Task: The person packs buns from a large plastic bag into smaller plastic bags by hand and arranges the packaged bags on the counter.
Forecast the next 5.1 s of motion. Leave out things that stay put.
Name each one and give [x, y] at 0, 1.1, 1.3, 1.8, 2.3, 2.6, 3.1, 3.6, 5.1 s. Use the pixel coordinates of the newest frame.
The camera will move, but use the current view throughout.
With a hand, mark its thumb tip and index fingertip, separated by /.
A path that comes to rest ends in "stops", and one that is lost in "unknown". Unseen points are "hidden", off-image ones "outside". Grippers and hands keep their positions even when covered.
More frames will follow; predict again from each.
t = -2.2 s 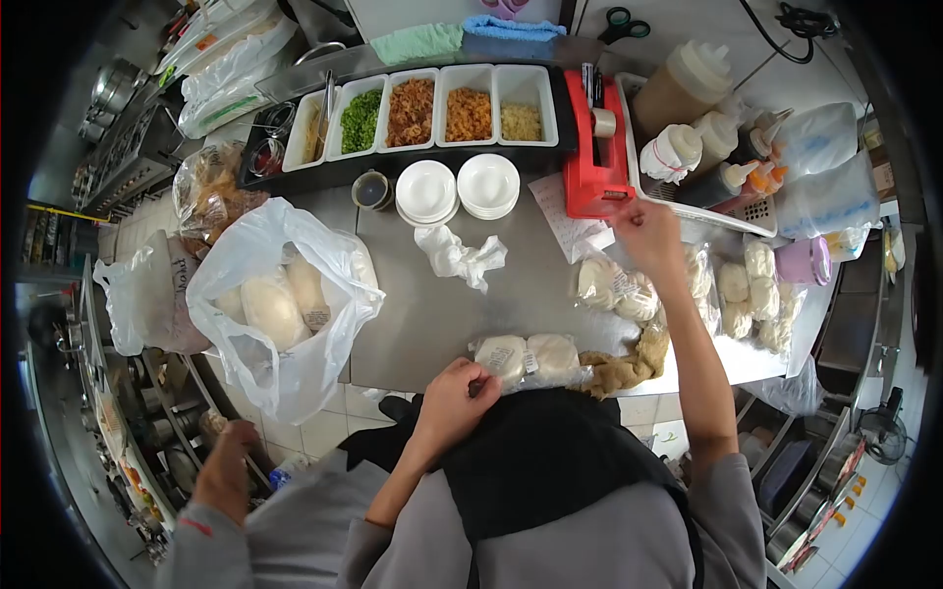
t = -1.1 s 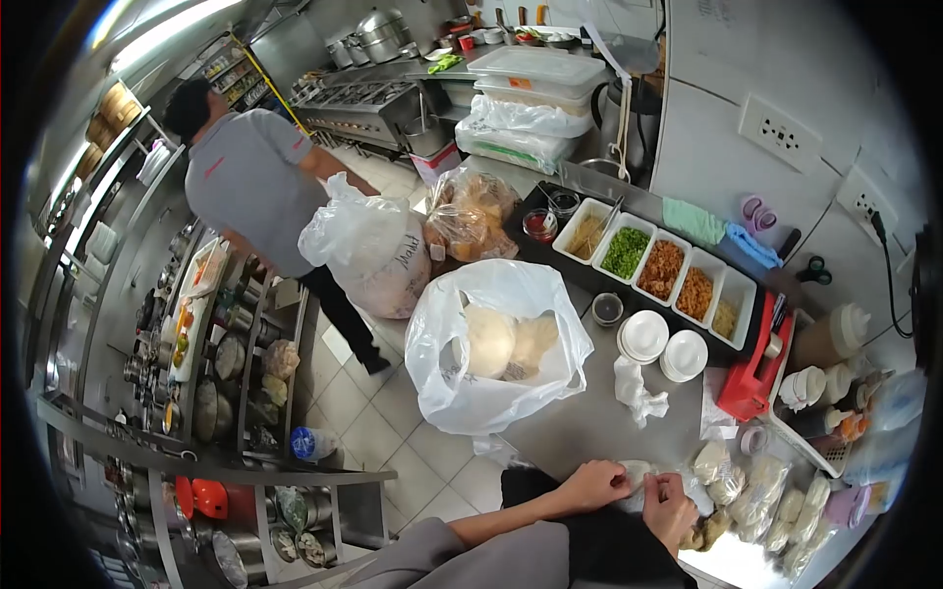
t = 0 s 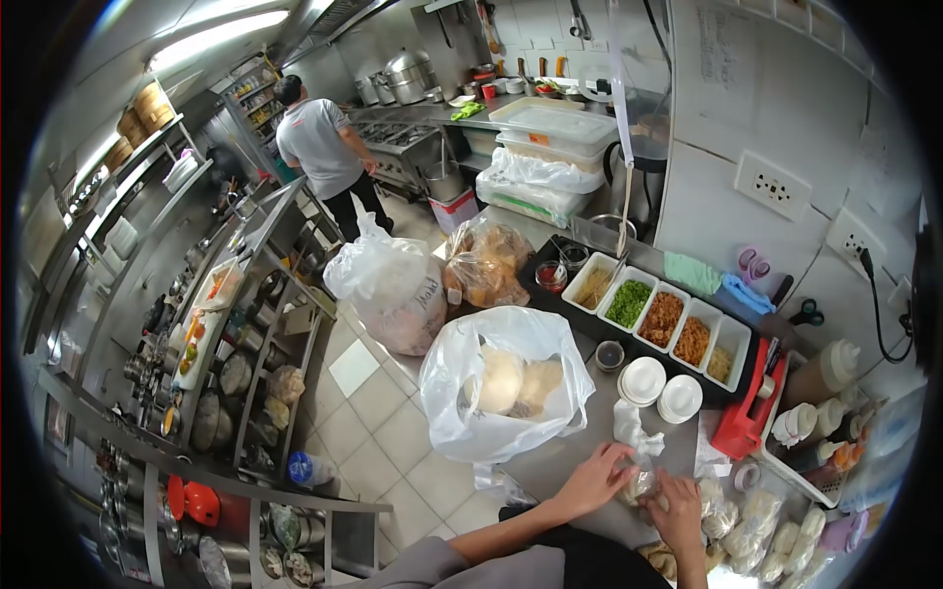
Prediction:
large white plastic bag: [504, 383] [504, 383] [504, 383] [504, 383] [504, 383] [504, 383] [504, 383] [504, 383] [485, 382]
left hand: [635, 471]/[631, 455] [609, 476]/[618, 474] [595, 473]/[599, 476] [526, 446]/[535, 446] [580, 470]/[582, 469] [682, 476]/[684, 471] [731, 482]/[733, 477] [728, 476]/[730, 473] [425, 371]/[419, 335]
right hand: [643, 506]/[660, 476] [691, 482]/[686, 484] [686, 484]/[681, 486] [727, 449]/[735, 438] [771, 465]/[772, 461] [761, 486]/[762, 480] [746, 485]/[747, 479] [744, 489]/[744, 481] [456, 357]/[454, 353]

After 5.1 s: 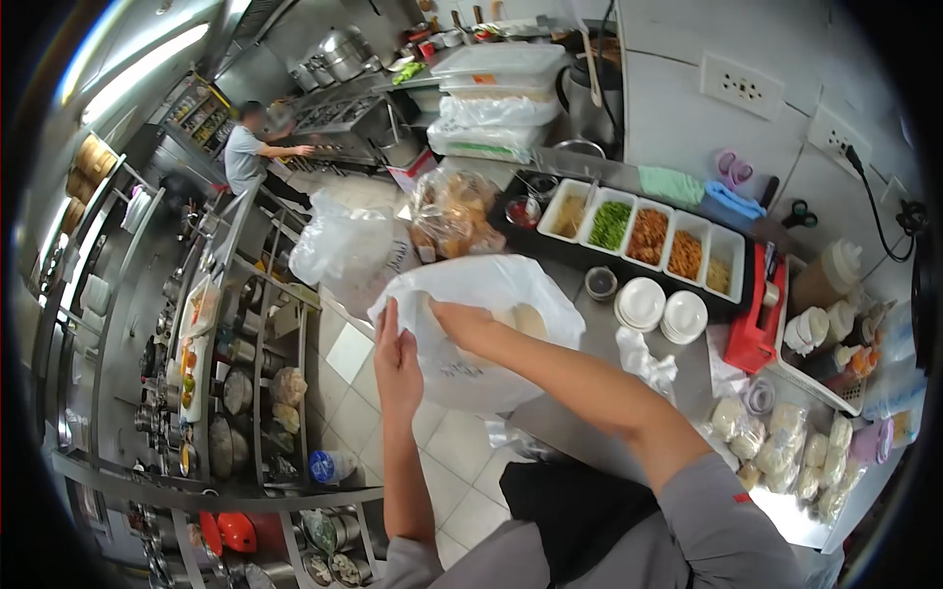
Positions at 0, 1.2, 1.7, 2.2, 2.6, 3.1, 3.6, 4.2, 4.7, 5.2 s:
clear bag of two buns: hidden [669, 426] [610, 381] [617, 386] stops
clear bag of pleated buns: hidden [595, 370] [724, 425] [724, 445] [724, 445] [724, 445] [724, 445] [711, 429] [711, 444] [727, 468]
crumpled white tissue: [645, 362] [645, 362] [645, 362] [645, 362] [645, 362] [669, 354] [706, 359] stops
crumpled brown cloth: [697, 492] [697, 492] [697, 492] [724, 485] [775, 491] stops
left hand: [408, 337]/[394, 301] [672, 472]/[696, 453] [634, 420]/[655, 392] [683, 490]/[705, 480] [678, 457]/[687, 438] [664, 354]/[675, 334] [705, 460]/[709, 421] [695, 469]/[700, 460] [709, 483]/[711, 477] [709, 459]/[709, 455]
right hand: [438, 315]/[436, 312] [578, 315]/[594, 304] [726, 416]/[723, 412] [715, 495]/[723, 479] [760, 428]/[766, 411] [711, 381]/[716, 360] [719, 366]/[726, 361] [688, 484]/[688, 477] [702, 488]/[698, 482] [715, 494]/[722, 481]

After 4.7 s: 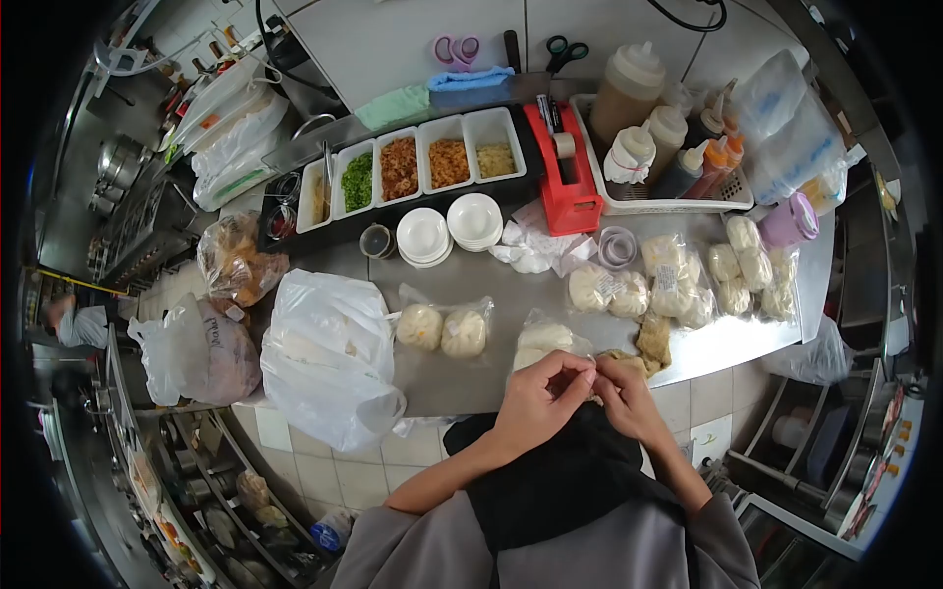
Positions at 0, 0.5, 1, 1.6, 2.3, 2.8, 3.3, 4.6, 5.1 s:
clear bag of pleated buns: [547, 349] [577, 370] [588, 363] [608, 366] [549, 352] [557, 352] [556, 356] [560, 355] [567, 357]
crumpled brown cloth: [647, 349] [647, 349] [647, 349] [647, 349] [694, 348] [702, 344] stops
left hand: [589, 379]/[588, 371] [565, 359]/[564, 354] [629, 406]/[626, 390] [575, 331]/[561, 339] [507, 342]/[508, 348] [507, 341]/[511, 344] [502, 345]/[503, 347] [553, 398]/[538, 358] [547, 383]/[535, 358]
right hand: [593, 382]/[585, 378] [608, 384]/[605, 368] [615, 394]/[614, 351] [656, 404]/[657, 397] [706, 344]/[713, 338] [602, 371]/[595, 362] [601, 377]/[597, 376] [581, 339]/[576, 339] [591, 383]/[589, 339]

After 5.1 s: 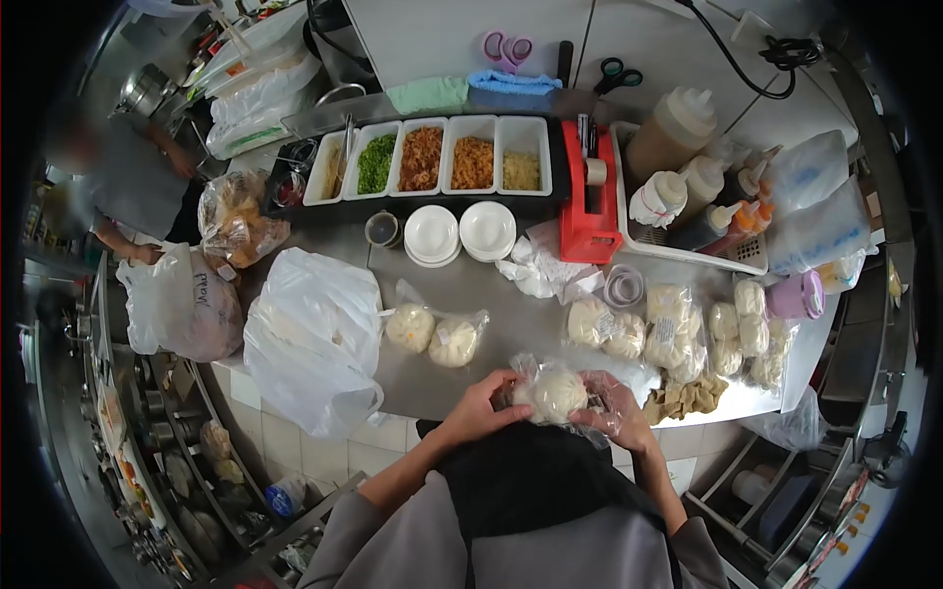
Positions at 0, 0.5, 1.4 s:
left hand: [528, 409]/[521, 381] [526, 369]/[523, 372] [530, 376]/[513, 330]
right hand: [571, 419]/[577, 374] [593, 396]/[604, 357] [572, 395]/[584, 352]

